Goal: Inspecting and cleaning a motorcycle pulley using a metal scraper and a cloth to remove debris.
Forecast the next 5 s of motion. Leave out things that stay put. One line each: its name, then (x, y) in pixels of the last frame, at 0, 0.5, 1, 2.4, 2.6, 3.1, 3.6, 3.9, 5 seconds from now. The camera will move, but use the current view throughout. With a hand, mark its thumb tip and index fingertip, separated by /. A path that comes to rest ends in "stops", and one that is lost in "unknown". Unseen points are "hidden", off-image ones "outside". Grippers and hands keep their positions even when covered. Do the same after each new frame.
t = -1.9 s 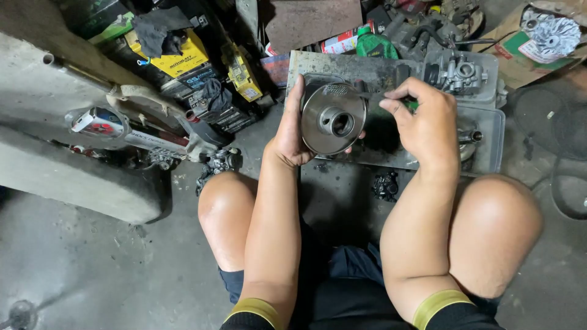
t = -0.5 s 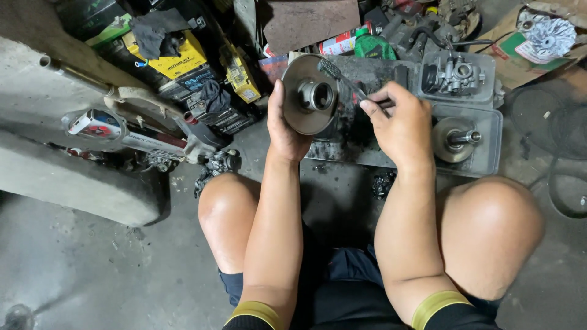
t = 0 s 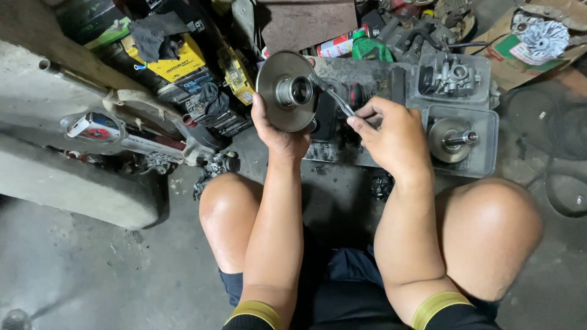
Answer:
round metal pulley half with hub: (288, 92) (317, 99) (340, 115) (332, 126) (323, 112) (301, 93) (304, 87) (306, 87) (287, 87)
gray and green toothbrush: (345, 106) (368, 99) (376, 107) (357, 115) (369, 97) (363, 93) (351, 95) (344, 103) (351, 100)
left hand: (251, 93)/(276, 74) (265, 82)/(314, 72) (301, 80)/(352, 85) (302, 84)/(350, 104) (287, 78)/(336, 85) (284, 92)/(297, 66) (310, 96)/(304, 63) (310, 96)/(304, 62) (257, 90)/(276, 56)
right hand: (358, 119)/(358, 116) (377, 104)/(384, 102) (383, 108)/(391, 109) (363, 112)/(371, 110) (378, 101)/(383, 100) (370, 97)/(378, 95) (358, 102)/(364, 98) (350, 109)/(355, 107) (360, 108)/(363, 104)

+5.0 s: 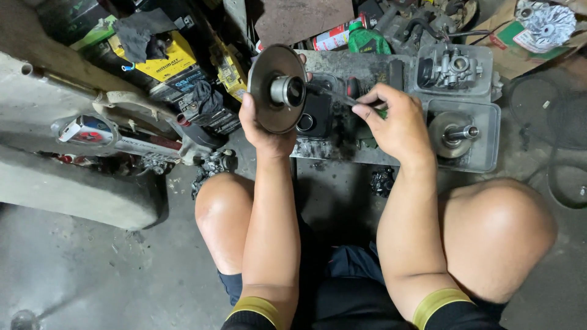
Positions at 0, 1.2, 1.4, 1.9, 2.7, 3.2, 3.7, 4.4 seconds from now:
round metal pulley half with hub: (279, 89) (270, 90) (269, 91) (264, 93) (258, 97) (257, 95) (259, 97) (264, 97)
gray and green toothbrush: (347, 100) (327, 116) (328, 116) (298, 131) (304, 137) (321, 122) (314, 123) (320, 124)
left hand: (247, 93)/(266, 57) (226, 107)/(250, 58) (225, 107)/(250, 57) (226, 115)/(251, 63) (230, 118)/(227, 77) (230, 113)/(228, 82) (228, 116)/(251, 67) (233, 117)/(251, 68)
right hand: (357, 108)/(360, 103) (337, 122)/(343, 118) (339, 121)/(346, 117) (309, 142)/(298, 130) (322, 150)/(303, 132) (335, 131)/(326, 120) (328, 134)/(320, 122) (333, 134)/(325, 120)

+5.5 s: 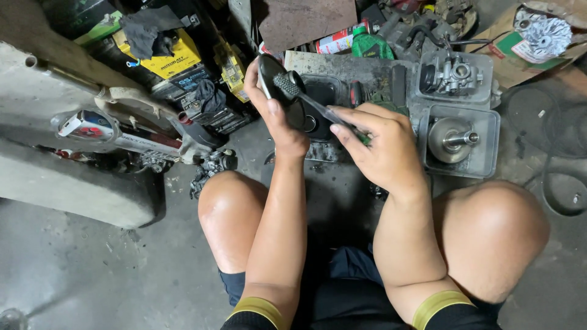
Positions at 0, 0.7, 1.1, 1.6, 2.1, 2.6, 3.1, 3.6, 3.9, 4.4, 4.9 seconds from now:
round metal pulley half with hub: (281, 91) (272, 91) (276, 92) (323, 110) (333, 126) (334, 126) (315, 112) (309, 111) (300, 106) (306, 101) (303, 95)
gray and green toothbrush: (323, 110) (320, 130) (342, 117) (368, 100) (388, 119) (380, 113) (370, 101) (359, 105) (347, 120) (339, 117) (336, 129)
left hand: (272, 105)/(259, 63) (229, 103)/(262, 59) (227, 98)/(265, 55) (273, 84)/(320, 71) (300, 90)/(357, 97) (300, 87)/(359, 98) (286, 91)/(322, 81) (280, 89)/(321, 80) (269, 90)/(299, 70) (298, 105)/(314, 70) (297, 111)/(308, 67)
right hand: (335, 124)/(328, 109) (333, 132)/(325, 121) (354, 122)/(347, 115) (380, 106)/(383, 103) (398, 122)/(401, 118) (392, 116)/(397, 111) (376, 108)/(379, 102) (364, 108)/(365, 101) (352, 128)/(353, 120) (342, 124)/(340, 125) (340, 137)/(339, 144)

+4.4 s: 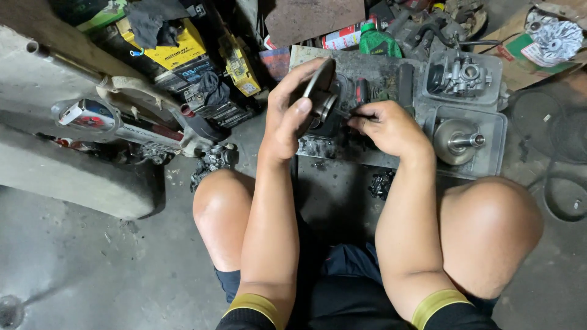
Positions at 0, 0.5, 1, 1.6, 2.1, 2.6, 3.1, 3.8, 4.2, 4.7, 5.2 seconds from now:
round metal pulley half with hub: (316, 96) (313, 90) (303, 92) (296, 88) (302, 87) (301, 87) (287, 85) (281, 87) (283, 88) (288, 87) (292, 87)
gray and green toothbrush: (346, 114) (342, 126) (352, 122) (338, 131) (347, 118) (361, 92) (335, 126) (331, 131) (332, 122) (348, 107) (350, 106)
left hand: (308, 100)/(324, 64) (307, 106)/(319, 61) (280, 100)/(302, 52) (251, 82)/(285, 50) (260, 83)/(289, 54) (257, 83)/(285, 63) (250, 89)/(281, 46) (251, 101)/(270, 56) (245, 98)/(275, 51) (251, 89)/(275, 55) (251, 83)/(281, 55)
right hand: (348, 121)/(346, 122) (346, 134)/(344, 141) (360, 129)/(352, 129) (344, 138)/(341, 152) (350, 125)/(348, 118) (367, 99)/(363, 95) (346, 133)/(333, 136) (346, 137)/(329, 144) (344, 130)/(334, 128) (358, 114)/(355, 105) (357, 115)/(354, 108)

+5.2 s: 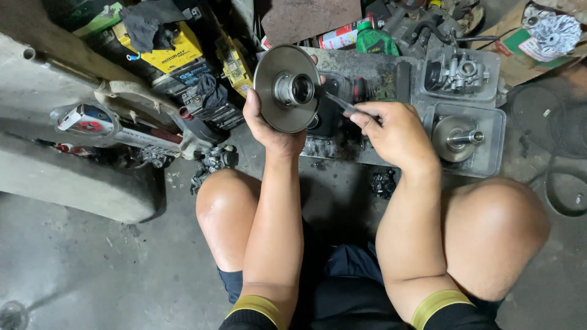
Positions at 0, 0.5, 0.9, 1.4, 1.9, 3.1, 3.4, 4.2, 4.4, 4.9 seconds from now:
round metal pulley half with hub: (288, 89) (281, 84) (292, 88) (286, 87) (284, 88) (326, 108) (330, 112) (332, 131) (328, 119) (308, 97)
gray and green toothbrush: (347, 106) (347, 119) (354, 100) (344, 127) (344, 113) (369, 92) (365, 102) (369, 123) (377, 106) (365, 101)
left hand: (246, 85)/(275, 56) (251, 93)/(262, 53) (269, 95)/(283, 54) (265, 94)/(276, 53) (249, 88)/(272, 59) (292, 75)/(336, 78) (301, 73)/(341, 82) (326, 94)/(359, 109) (306, 88)/(339, 82) (265, 73)/(303, 64)
right hand: (354, 114)/(351, 108) (359, 128)/(348, 128) (361, 107)/(364, 99) (354, 135)/(346, 138) (349, 121)/(344, 117) (375, 99)/(381, 88) (371, 106)/(368, 94) (374, 131)/(378, 117) (380, 110)/(387, 102) (368, 108)/(376, 100)

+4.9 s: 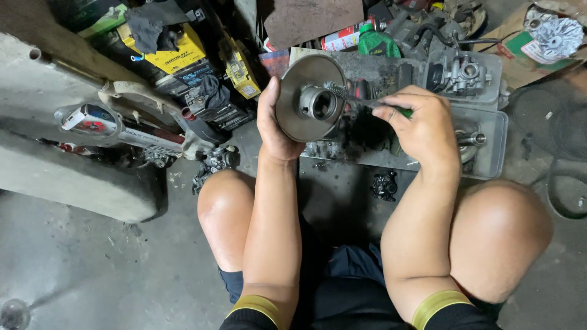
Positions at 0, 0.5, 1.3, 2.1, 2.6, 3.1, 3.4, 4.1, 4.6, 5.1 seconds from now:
round metal pulley half with hub: (312, 98) (302, 93) (288, 88) (281, 88) (284, 86) (288, 90) (287, 91) (302, 92) (324, 95) (331, 95)
gray and green toothbrush: (369, 103) (362, 104) (350, 99) (350, 98) (332, 112) (329, 122) (341, 113) (373, 95) (374, 96) (393, 77)
left hand: (270, 74)/(307, 65) (256, 76)/(293, 65) (247, 82)/(280, 55) (249, 89)/(264, 57) (282, 93)/(264, 61) (274, 98)/(264, 62) (245, 84)/(274, 59) (260, 75)/(297, 56) (316, 94)/(325, 63) (328, 85)/(320, 52)
right hand: (371, 109)/(379, 102) (363, 110)/(367, 106) (352, 105)/(357, 100) (350, 108)/(357, 103) (333, 121)/(342, 113) (331, 131)/(338, 122) (354, 117)/(353, 111) (380, 101)/(382, 93) (384, 105)/(384, 99) (398, 93)/(388, 95)

